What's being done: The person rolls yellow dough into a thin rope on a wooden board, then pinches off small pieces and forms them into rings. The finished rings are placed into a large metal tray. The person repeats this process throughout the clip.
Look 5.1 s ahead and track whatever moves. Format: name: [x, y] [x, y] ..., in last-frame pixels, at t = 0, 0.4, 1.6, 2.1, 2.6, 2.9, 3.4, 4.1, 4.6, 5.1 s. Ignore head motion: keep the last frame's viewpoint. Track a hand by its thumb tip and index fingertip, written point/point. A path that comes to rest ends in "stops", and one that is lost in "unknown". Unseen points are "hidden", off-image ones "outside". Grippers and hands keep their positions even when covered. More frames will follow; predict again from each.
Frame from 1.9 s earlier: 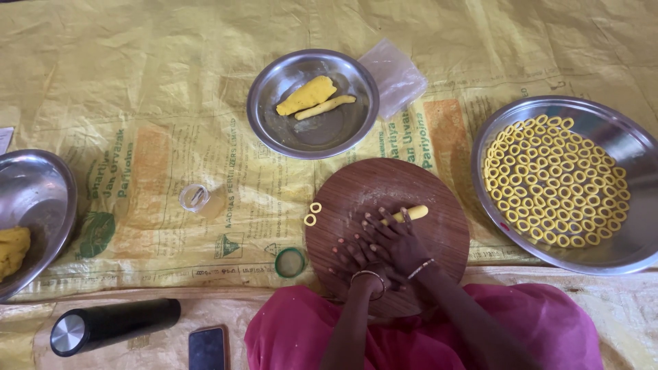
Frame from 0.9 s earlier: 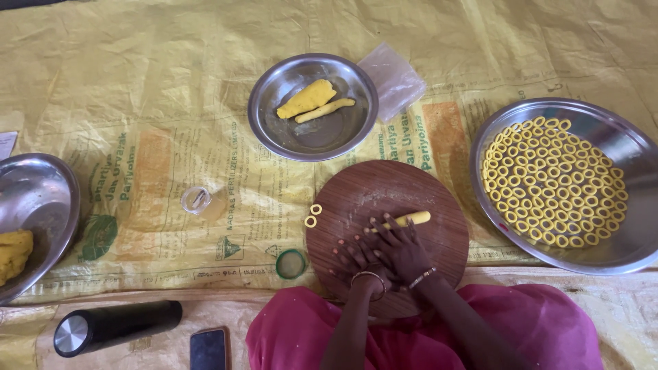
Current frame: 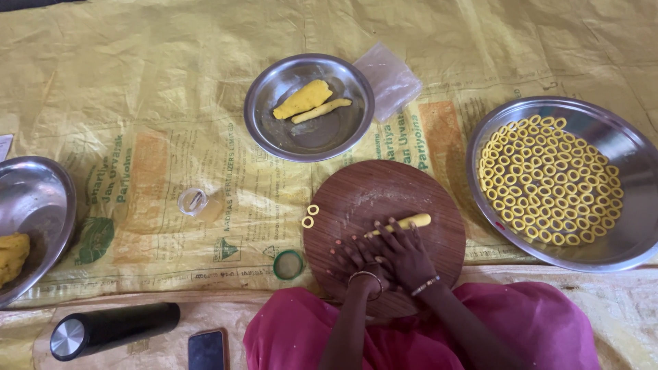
right hand: [376, 258]/[369, 233] [367, 237]/[361, 214] [368, 240]/[362, 216] [368, 239]/[364, 214] [367, 239]/[361, 216] [378, 258]/[371, 234] [378, 256]/[373, 231] [382, 256]/[377, 231] [393, 259]/[386, 238] [376, 234]/[375, 209]

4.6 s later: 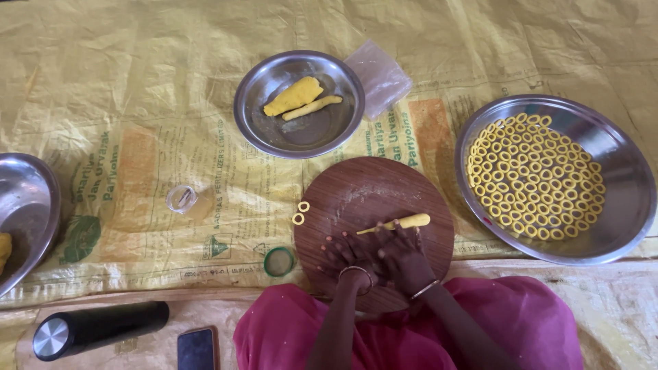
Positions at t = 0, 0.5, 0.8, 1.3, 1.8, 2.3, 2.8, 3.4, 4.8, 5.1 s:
short roll of yellow dough: [402, 223] [396, 210] [398, 222] [403, 224] [399, 210] [403, 214] [408, 226] [385, 227] [379, 206] [392, 235]
right hand: [383, 255]/[376, 234] [367, 231]/[366, 205] [370, 255]/[367, 229] [378, 256]/[374, 232] [366, 225]/[367, 200] [371, 233]/[371, 209] [392, 247]/[390, 222] [378, 256]/[371, 225] [348, 211]/[343, 187] [378, 269]/[367, 243]

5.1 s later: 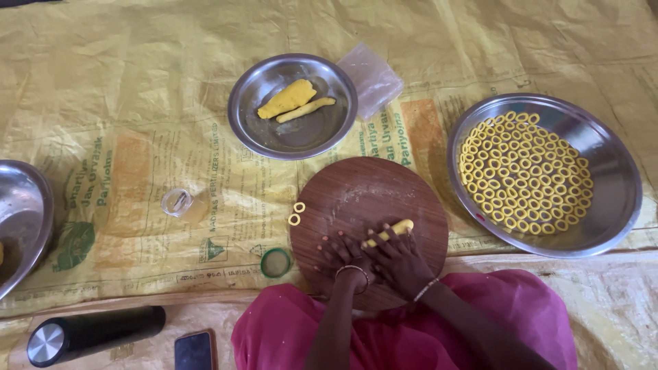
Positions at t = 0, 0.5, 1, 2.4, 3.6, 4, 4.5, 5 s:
left hand: [388, 272]/[340, 230] [385, 276]/[344, 229] [385, 272]/[341, 229] [393, 279]/[341, 229] [372, 260]/[334, 229] [444, 242]/[425, 215] [380, 184]/[355, 172] [417, 228]/[392, 204]
right hand: [375, 269]/[364, 243] [370, 259]/[357, 238] [365, 240]/[362, 224] [417, 218]/[386, 212] [410, 209]/[388, 200] [448, 213]/[399, 187] [401, 217]/[368, 215] [421, 214]/[388, 200]

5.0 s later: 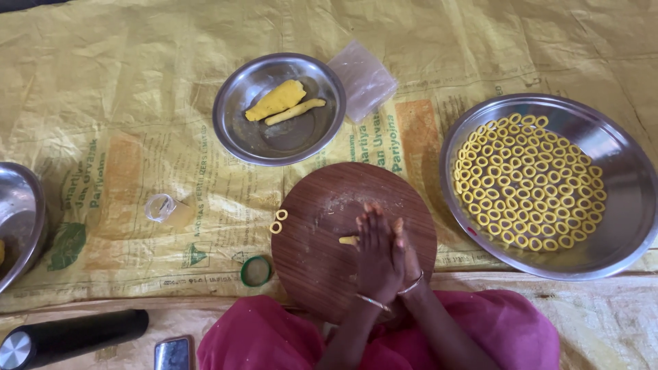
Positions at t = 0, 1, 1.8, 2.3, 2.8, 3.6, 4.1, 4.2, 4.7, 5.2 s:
left hand: [398, 237]/[377, 210] [393, 205]/[366, 186] [380, 226]/[360, 205] [384, 237]/[368, 213] [411, 260]/[387, 234] [383, 251]/[364, 230] [384, 237]/[353, 215] [370, 225]/[343, 208] [397, 262]/[372, 238] [370, 216]/[347, 201]
right hand: [404, 222]/[374, 205] [402, 219]/[371, 212] [394, 224]/[364, 221] [394, 223]/[365, 210] [405, 221]/[373, 202] [388, 225]/[361, 215] [389, 224]/[361, 215] [387, 226]/[363, 220] [397, 231]/[379, 216] [392, 231]/[365, 230]

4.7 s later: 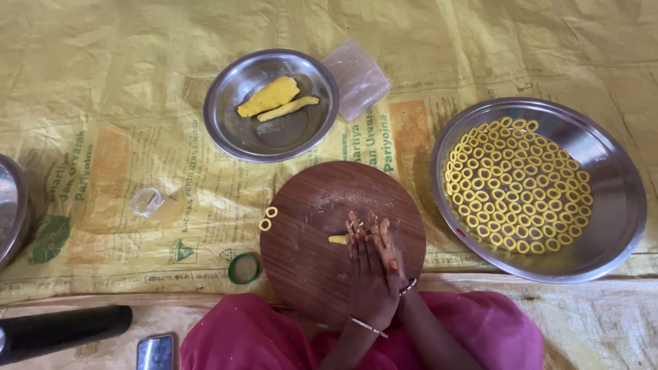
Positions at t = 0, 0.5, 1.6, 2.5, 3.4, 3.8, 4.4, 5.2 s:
left hand: [390, 261]/[366, 237] [364, 215]/[342, 200] [395, 243]/[362, 221] [412, 271]/[375, 241] [413, 272]/[373, 241] [407, 264]/[368, 233] [372, 231]/[351, 213] [378, 237]/[369, 242]
right hand: [390, 231]/[373, 216] [386, 231]/[359, 229] [398, 228]/[366, 222] [407, 219]/[376, 205] [408, 221]/[374, 208] [406, 222]/[375, 209] [404, 223]/[372, 212] [408, 215]/[372, 202]

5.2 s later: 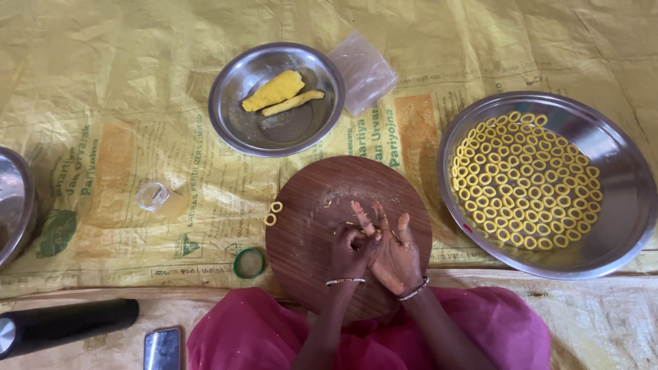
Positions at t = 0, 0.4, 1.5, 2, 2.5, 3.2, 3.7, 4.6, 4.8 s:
left hand: [378, 236]/[368, 240] [353, 217]/[355, 230] [357, 226]/[361, 222] [346, 220]/[348, 222] [343, 229]/[341, 223] [370, 224]/[361, 208] [351, 214]/[351, 212] [367, 229]/[353, 215] [354, 217]/[351, 212]
right hand: [408, 213]/[371, 200] [383, 229]/[368, 209] [376, 227]/[370, 212] [376, 226]/[368, 216] [381, 219]/[363, 205] [398, 216]/[382, 202] [392, 213]/[370, 202] [400, 211]/[377, 203] [396, 213]/[374, 206]

